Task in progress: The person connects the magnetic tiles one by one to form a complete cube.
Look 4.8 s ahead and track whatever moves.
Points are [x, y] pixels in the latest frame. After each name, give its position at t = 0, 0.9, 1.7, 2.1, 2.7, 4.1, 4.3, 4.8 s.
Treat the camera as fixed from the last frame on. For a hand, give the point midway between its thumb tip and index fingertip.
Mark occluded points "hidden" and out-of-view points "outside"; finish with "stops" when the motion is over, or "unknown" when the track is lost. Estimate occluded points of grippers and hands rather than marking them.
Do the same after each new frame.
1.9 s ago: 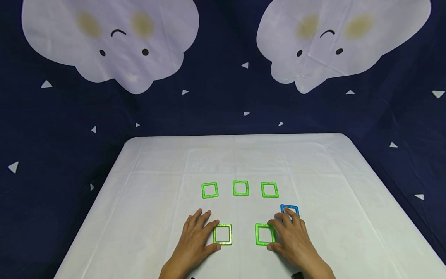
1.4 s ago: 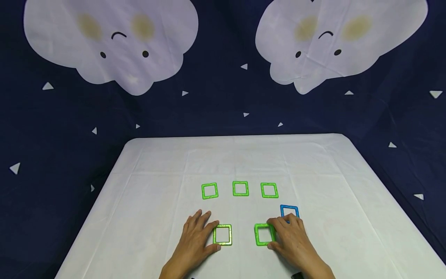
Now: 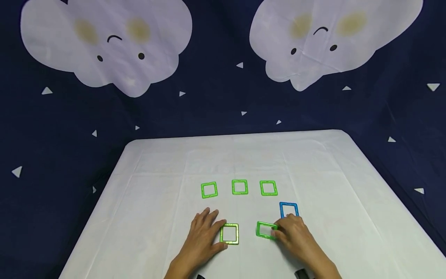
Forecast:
yellow-green square magnetic tile: [229, 234] [239, 234] stops
green square magnetic tile: [266, 230] [264, 213] [250, 212] [243, 215] [239, 218] stops
left hand: [227, 235] [236, 235] [231, 235] [231, 235] [231, 235] [231, 217] stops
right hand: [273, 233] [272, 219] [257, 216] [250, 218] [246, 219] stops

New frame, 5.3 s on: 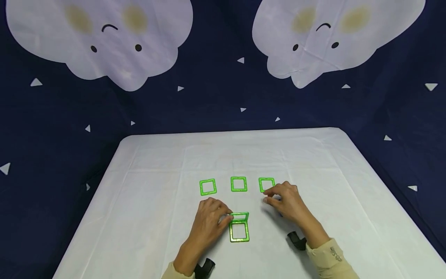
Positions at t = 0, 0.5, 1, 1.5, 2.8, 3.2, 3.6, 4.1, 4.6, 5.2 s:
green square magnetic tile: [268, 185] [268, 185] [267, 186] [267, 186] [271, 185] [272, 185] [271, 187] [274, 183] [273, 182] [261, 202]
right hand: [265, 198] [274, 183] [273, 180] [272, 181] [278, 178] [279, 182] [278, 184] [283, 182] [283, 184] [269, 207]

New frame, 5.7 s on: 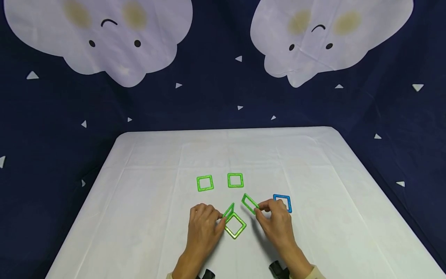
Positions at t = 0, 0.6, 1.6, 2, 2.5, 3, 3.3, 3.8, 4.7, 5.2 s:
green square magnetic tile: [229, 213] [228, 215] [229, 216] [229, 216] [228, 218] [229, 218] [228, 218] [228, 219] [228, 224] [229, 227]
green square magnetic tile: [251, 205] [245, 211] [242, 215] [242, 215] [241, 213] [240, 211] [239, 210] [237, 210] [234, 211] [233, 212]
left hand: [224, 219] [224, 221] [223, 221] [224, 220] [224, 212] [231, 204] [234, 204] [234, 206] [231, 210] [229, 212]
right hand: [258, 210] [252, 217] [249, 221] [249, 220] [249, 217] [248, 212] [247, 211] [246, 210] [248, 186] [242, 169]

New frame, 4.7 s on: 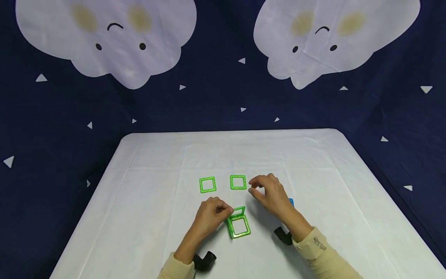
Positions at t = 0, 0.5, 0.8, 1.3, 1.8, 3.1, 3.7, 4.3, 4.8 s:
green square magnetic tile: [238, 182] [238, 182] [238, 182] [238, 182] [238, 182] [239, 180] [243, 175] [248, 182] [249, 201]
left hand: [233, 212] [231, 214] [230, 215] [229, 216] [228, 217] stops
right hand: [250, 188] [244, 171] [243, 173] [243, 177] [243, 179] [244, 175] [249, 175] [256, 184] [257, 205]

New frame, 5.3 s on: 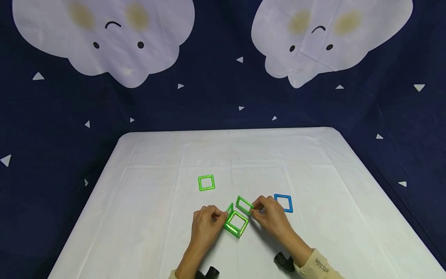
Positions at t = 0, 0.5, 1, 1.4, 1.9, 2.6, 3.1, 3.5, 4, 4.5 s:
green square magnetic tile: [245, 205] [242, 210] [241, 210] [242, 209] [242, 209] [240, 208] [237, 207] stops
left hand: [226, 216] [227, 216] [228, 216] [229, 217] [229, 217] [229, 203] [234, 214] stops
right hand: [253, 211] [250, 214] [250, 214] [250, 213] [250, 212] [248, 209] [245, 207] [244, 207] [246, 195] [227, 174]

